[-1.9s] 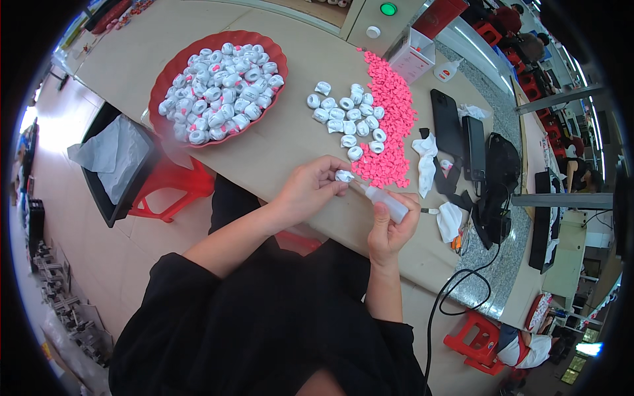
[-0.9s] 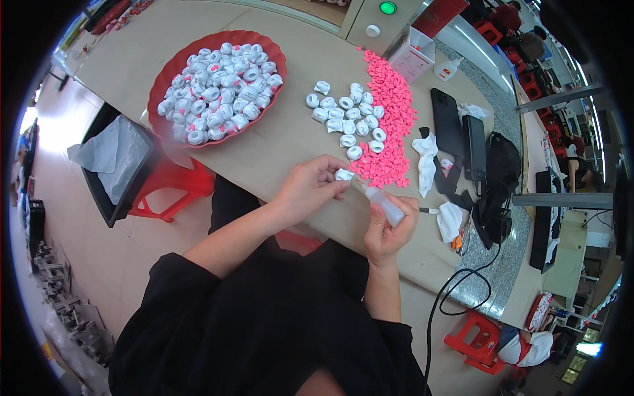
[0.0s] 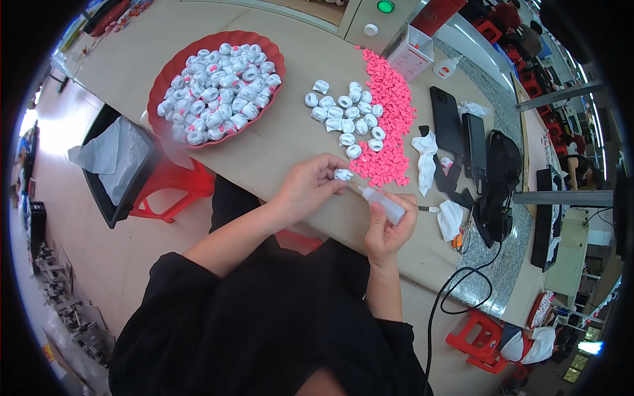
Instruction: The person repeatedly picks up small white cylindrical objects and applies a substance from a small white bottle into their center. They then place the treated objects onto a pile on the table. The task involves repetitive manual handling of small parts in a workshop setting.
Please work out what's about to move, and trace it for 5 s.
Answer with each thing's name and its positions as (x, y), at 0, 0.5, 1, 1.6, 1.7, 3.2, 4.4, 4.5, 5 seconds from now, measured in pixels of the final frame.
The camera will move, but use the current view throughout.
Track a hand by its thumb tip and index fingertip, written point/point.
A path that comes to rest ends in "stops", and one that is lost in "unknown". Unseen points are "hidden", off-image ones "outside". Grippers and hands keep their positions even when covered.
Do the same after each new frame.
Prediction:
small translucent white glue bottle: (385, 205) (391, 206) (388, 204) (427, 205) (426, 205) (388, 203) (370, 204) (366, 206) (364, 204)
right hand: (375, 203)/(390, 196) (380, 203)/(397, 197) (377, 201)/(394, 195) (422, 203)/(432, 190) (423, 203)/(431, 190) (360, 193)/(362, 182) (351, 190)/(353, 182) stops

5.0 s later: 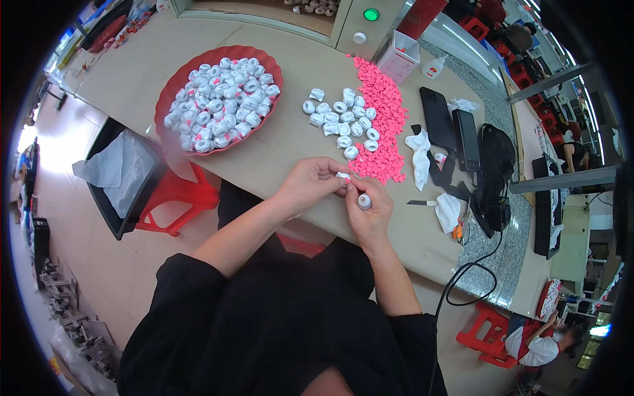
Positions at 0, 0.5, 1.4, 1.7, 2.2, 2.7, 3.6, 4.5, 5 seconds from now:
small translucent white glue bottle: (365, 201) (388, 190) (412, 181) (400, 190) (390, 194) (388, 194) (386, 192) (389, 195) (416, 185)
white cylindrical plastic part: (343, 177) (276, 106) hidden hidden hidden hidden hidden hidden hidden
white cylindrical plastic part: (331, 129) (331, 129) (334, 159) (343, 166) stops
tiny pink plastic piece: (347, 182) (273, 110) hidden hidden hidden hidden hidden hidden hidden
left hand: (343, 180)/(350, 173) (278, 114)/(277, 104) (335, 162)/(338, 148) (343, 174)/(348, 159) (343, 177)/(350, 164) unknown
right hand: (352, 188)/(353, 181) (366, 178)/(378, 172) (409, 181)/(414, 170) (396, 188)/(403, 180) (380, 192)/(394, 186) (379, 192)/(391, 187) (375, 190)/(390, 185) (375, 191)/(392, 186) (410, 186)/(419, 180)

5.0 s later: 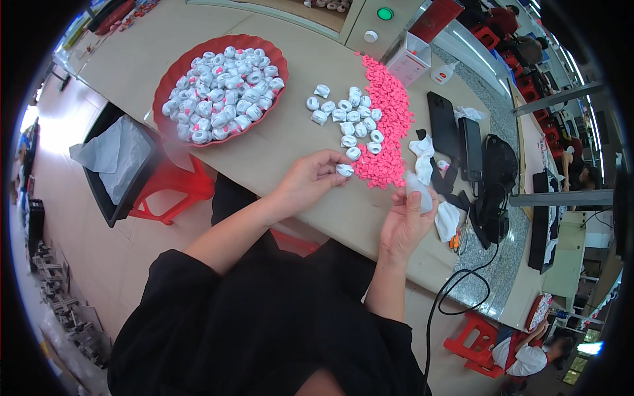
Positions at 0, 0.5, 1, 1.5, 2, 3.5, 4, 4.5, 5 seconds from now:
small translucent white glue bottle: (418, 192) (423, 203) (395, 194) (404, 197) (380, 196) (366, 200) (376, 193) (368, 194) (382, 186)
tiny pink plastic piece: hidden hidden hidden (374, 183) (351, 180) (347, 180) (350, 174) (349, 178) hidden
left hand: (343, 177)/(350, 163) (343, 179)/(349, 165) (343, 179)/(351, 165) (345, 179)/(353, 166) (344, 181)/(355, 168) (344, 177)/(352, 170) (347, 172)/(351, 170) (345, 173)/(350, 167) (340, 147)/(365, 135)
right hand: (412, 193)/(421, 188) (410, 202)/(424, 191) (382, 188)/(392, 187) (382, 183)/(382, 180) (354, 184)/(358, 179) (350, 186)/(353, 180) (354, 179)/(355, 174) (348, 181)/(354, 177) (383, 182)/(380, 173)

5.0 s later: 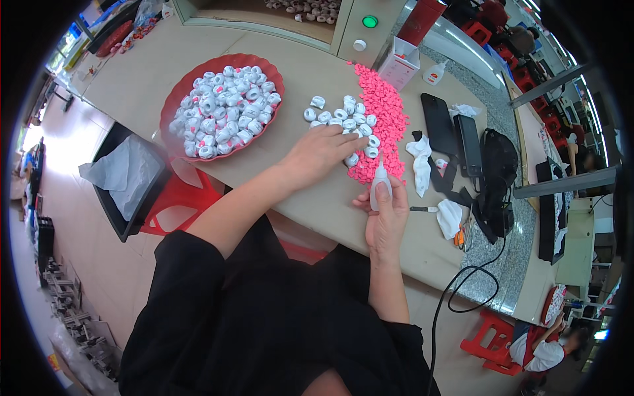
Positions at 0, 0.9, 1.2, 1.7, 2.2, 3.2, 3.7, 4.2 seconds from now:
small translucent white glue bottle: (380, 188) (395, 198) (391, 197) (391, 196) (391, 195) (390, 197) (388, 198) (400, 196)
white cylindrical plastic part: (347, 157) (348, 174) stops
left hand: (338, 154)/(361, 140) (348, 183)/(347, 167) stops
right hand: (381, 184)/(378, 176) (387, 197)/(398, 189) (383, 196)/(393, 189) (382, 194)/(393, 189) (381, 193)/(393, 187) (380, 195)/(393, 189) (377, 197)/(391, 189) (390, 194)/(401, 189)

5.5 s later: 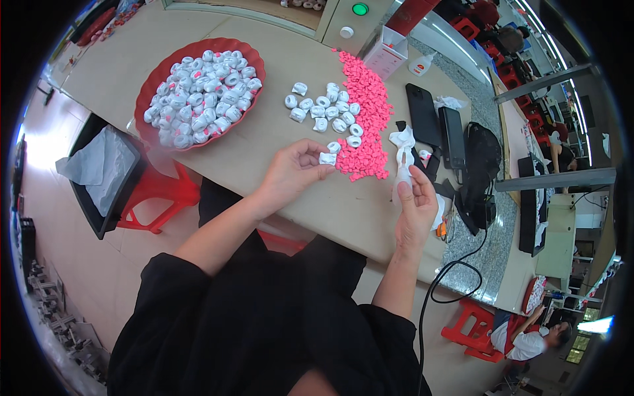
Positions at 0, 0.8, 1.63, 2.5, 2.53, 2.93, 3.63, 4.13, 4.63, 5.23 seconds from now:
small translucent white glue bottle: (403, 182) (375, 184) (352, 233) (300, 254) (297, 253) (316, 234) (356, 198) (379, 194) (378, 191) (409, 109)
white cylindrical plastic part: (327, 158) (326, 158) (313, 213) (262, 227) (259, 226) (274, 210) (322, 175) (349, 171) (351, 167) (216, 77)
tiny pink plastic piece: hidden (354, 177) (317, 219) (269, 232) (266, 231) (281, 214) (328, 180) (354, 175) (355, 171) (222, 77)
left hand: (331, 169)/(329, 156) (328, 170)/(328, 154) (307, 219)/(322, 203) (261, 231)/(274, 216) (259, 230)/(271, 215) (272, 216)/(285, 197) (323, 181)/(330, 167) (350, 176)/(357, 164) (350, 171)/(355, 158) (219, 78)/(218, 68)
right hand: (400, 182)/(408, 171) (365, 180)/(367, 174) (321, 222)/(330, 214) (273, 236)/(271, 227) (272, 235)/(269, 226) (288, 217)/(285, 208) (333, 186)/(332, 176) (360, 182)/(361, 172) (355, 181)/(359, 167) (399, 113)/(411, 105)

